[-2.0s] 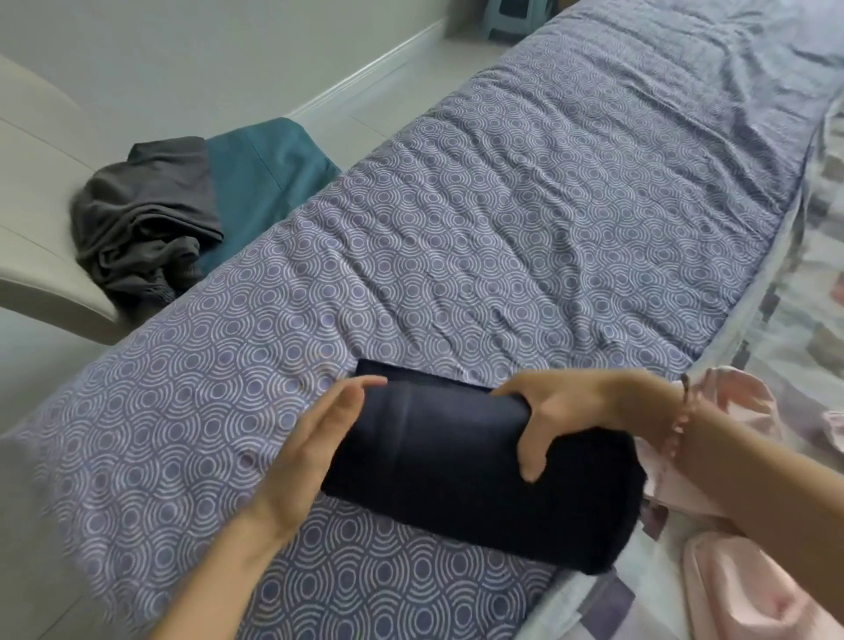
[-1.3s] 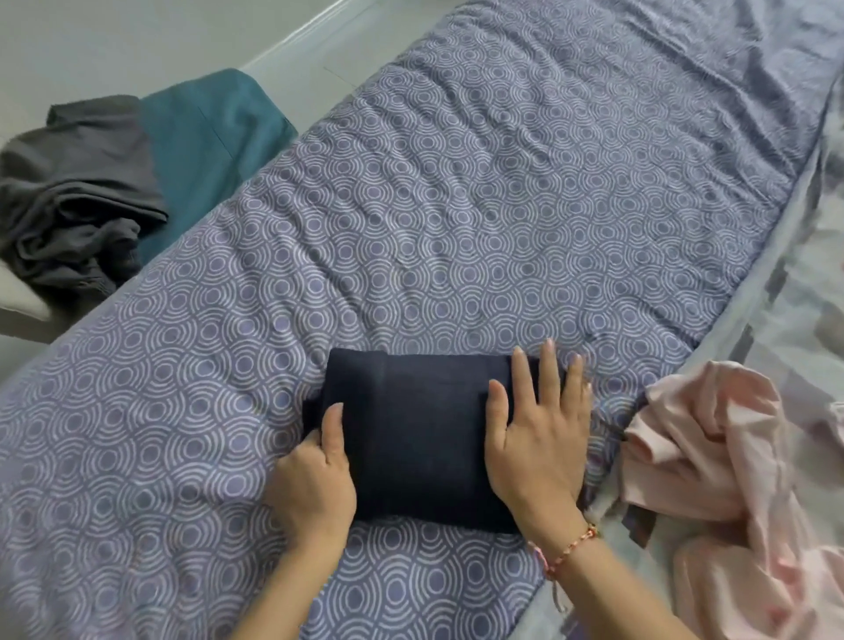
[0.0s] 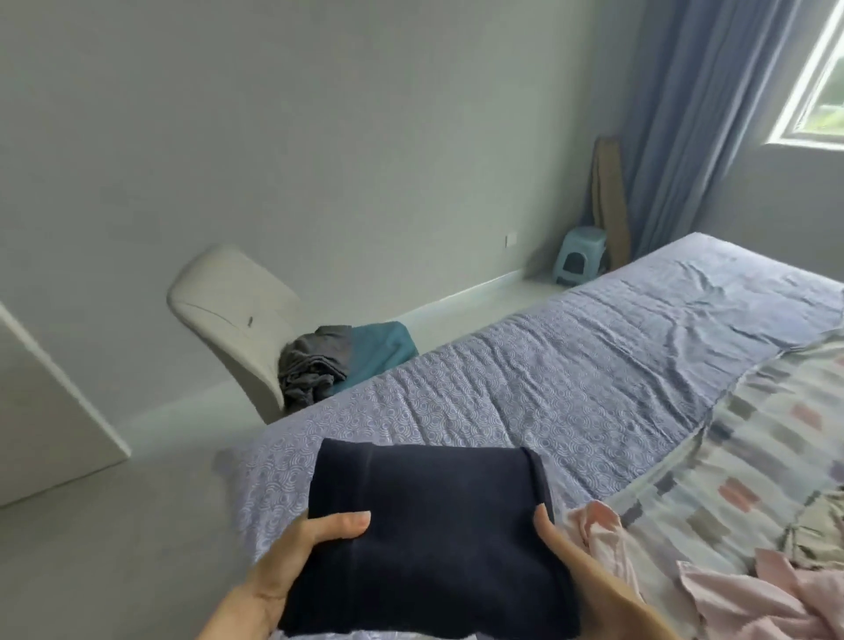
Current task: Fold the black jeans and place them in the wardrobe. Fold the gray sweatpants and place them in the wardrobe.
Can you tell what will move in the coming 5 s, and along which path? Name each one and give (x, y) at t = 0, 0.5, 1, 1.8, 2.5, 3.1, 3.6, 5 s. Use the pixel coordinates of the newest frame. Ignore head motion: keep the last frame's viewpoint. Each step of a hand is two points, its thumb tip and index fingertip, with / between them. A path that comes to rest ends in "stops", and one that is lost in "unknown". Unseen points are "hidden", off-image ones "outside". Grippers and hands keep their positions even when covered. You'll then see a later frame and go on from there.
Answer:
gray sweatpants: (314, 364) (314, 364) (314, 364) (314, 364) (314, 364) (314, 364) (314, 364) (301, 353)

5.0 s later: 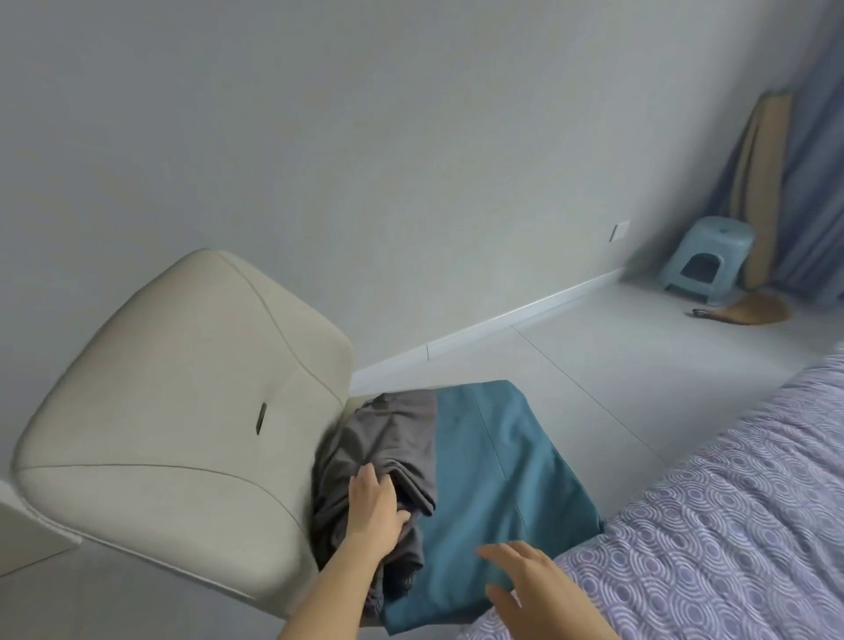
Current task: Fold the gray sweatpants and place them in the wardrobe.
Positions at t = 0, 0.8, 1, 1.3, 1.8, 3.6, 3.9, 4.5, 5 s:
gray sweatpants: (380, 482) outside hidden hidden hidden hidden hidden hidden hidden
right hand: (482, 567)/(464, 525) outside unknown

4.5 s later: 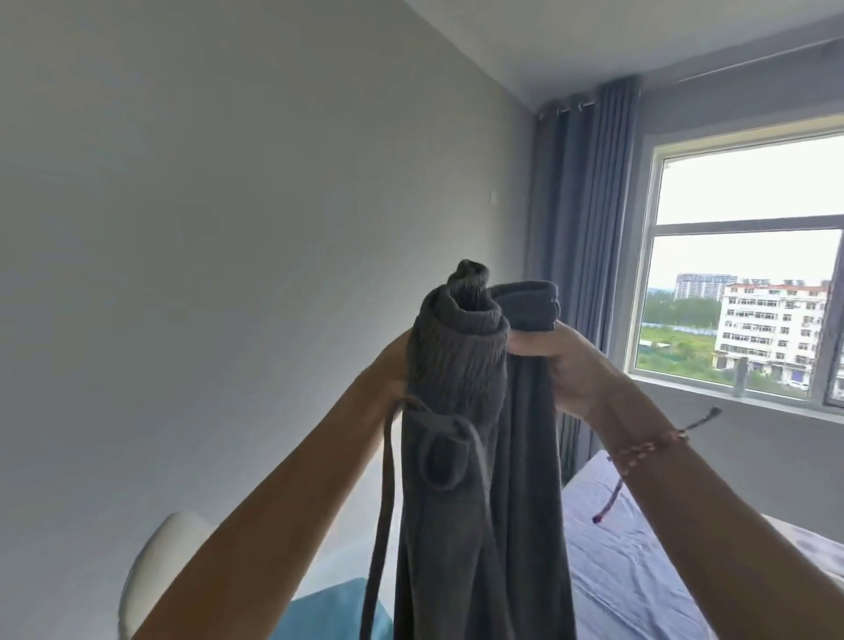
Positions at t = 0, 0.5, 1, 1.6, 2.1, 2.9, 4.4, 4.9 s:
gray sweatpants: (507, 487) (508, 494) (549, 493) (581, 631) outside (511, 348) outside outside

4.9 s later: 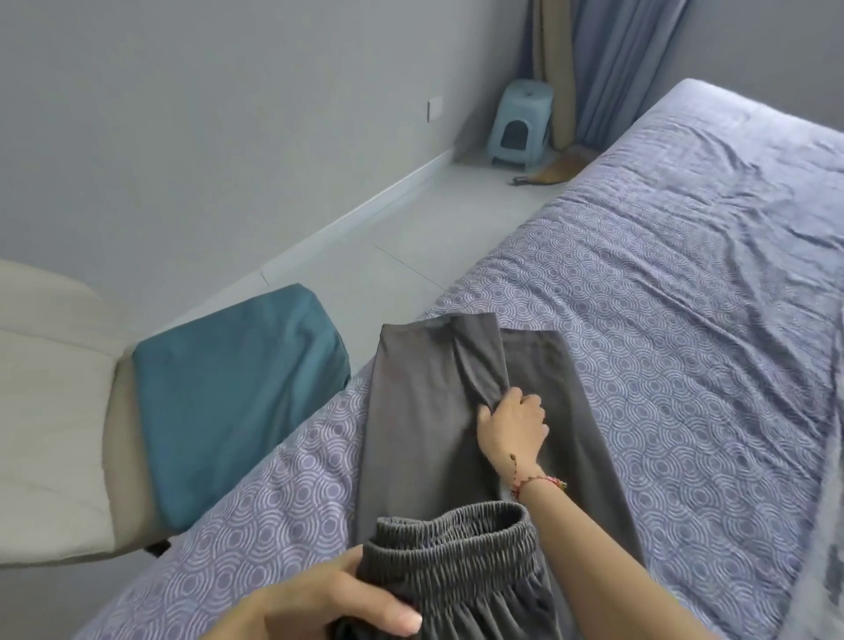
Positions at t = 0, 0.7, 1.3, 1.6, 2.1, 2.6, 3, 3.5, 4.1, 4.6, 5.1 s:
gray sweatpants: (462, 475) (495, 464) (501, 445) (503, 441) (490, 458) (484, 523) (506, 473) (499, 540) (512, 577) outside outside
left hand: outside/(424, 548) (445, 456)/(445, 461) (471, 355)/(479, 365) (469, 340)/(476, 349) (508, 445)/(483, 419) (540, 517)/(524, 487) (566, 337)/(547, 308) (424, 597)/(389, 601) outside outside outside
right hand: (482, 403)/(508, 397) (535, 351)/(538, 365) (555, 351)/(553, 349) (561, 348)/(557, 360) (548, 474)/(549, 476) (609, 545)/(612, 566) (546, 495)/(544, 495) (569, 615)/(571, 610) outside outside outside

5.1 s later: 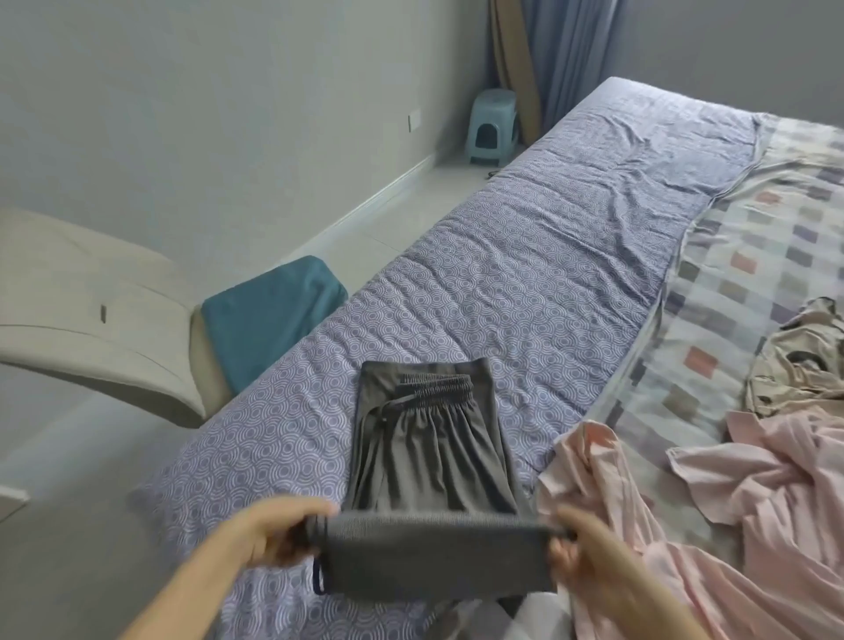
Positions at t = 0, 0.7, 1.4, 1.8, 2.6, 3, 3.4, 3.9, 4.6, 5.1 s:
gray sweatpants: (433, 488) (428, 426) (432, 426) (422, 376) hidden hidden hidden hidden hidden hidden
left hand: (338, 533)/(322, 544) (414, 409)/(401, 378) (396, 378)/(400, 396) (378, 336)/(385, 346) unknown
right hand: (532, 530)/(545, 543) (421, 415)/(433, 390) (458, 372)/(458, 386) (467, 332)/(463, 333) unknown

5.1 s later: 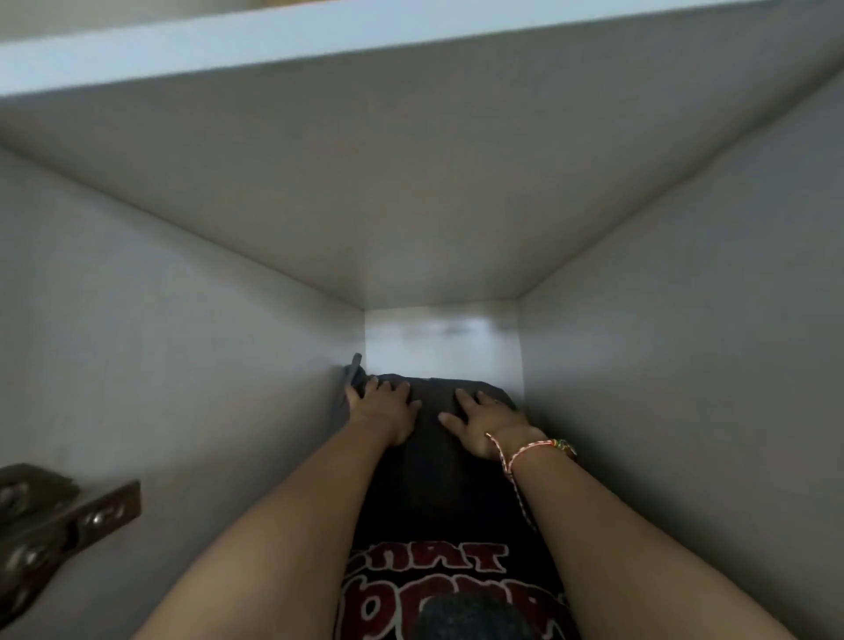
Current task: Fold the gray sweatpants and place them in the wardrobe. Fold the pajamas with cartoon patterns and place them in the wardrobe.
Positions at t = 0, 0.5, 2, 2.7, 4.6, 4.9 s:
gray sweatpants: (433, 442) (383, 477) hidden hidden hidden hidden
left hand: (414, 399)/(402, 379) (462, 433)/(451, 395) unknown
right hand: (441, 413)/(459, 386) (475, 414)/(472, 378) unknown

